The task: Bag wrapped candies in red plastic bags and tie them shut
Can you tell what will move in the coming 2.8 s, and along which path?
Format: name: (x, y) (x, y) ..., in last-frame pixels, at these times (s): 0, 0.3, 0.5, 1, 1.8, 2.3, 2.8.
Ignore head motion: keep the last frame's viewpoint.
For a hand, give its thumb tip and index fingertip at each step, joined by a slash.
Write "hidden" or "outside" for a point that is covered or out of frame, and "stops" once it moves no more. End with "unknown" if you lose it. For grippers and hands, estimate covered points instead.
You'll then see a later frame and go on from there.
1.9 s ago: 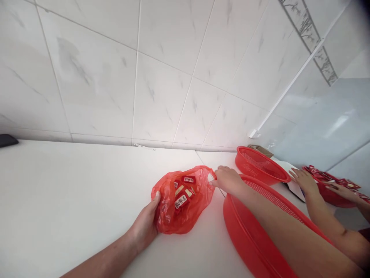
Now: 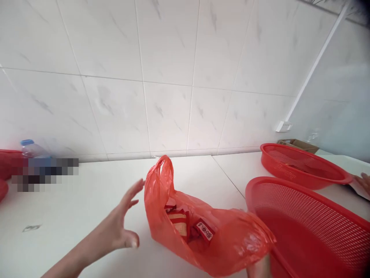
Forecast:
red plastic bag: (199, 232) (190, 219) (199, 215) (195, 228) (197, 238) (194, 238) (195, 247)
left hand: (145, 237)/(146, 179) (185, 207)/(188, 199) (184, 191)/(187, 193) (187, 197)/(189, 199) (203, 220)/(197, 193) (187, 195)/(194, 199) (194, 219)/(199, 219)
right hand: (218, 266)/(234, 210) (204, 196)/(202, 194) (221, 181)/(211, 183) (222, 189)/(209, 203) (198, 198)/(194, 205) (191, 211)/(186, 197) (197, 217)/(193, 215)

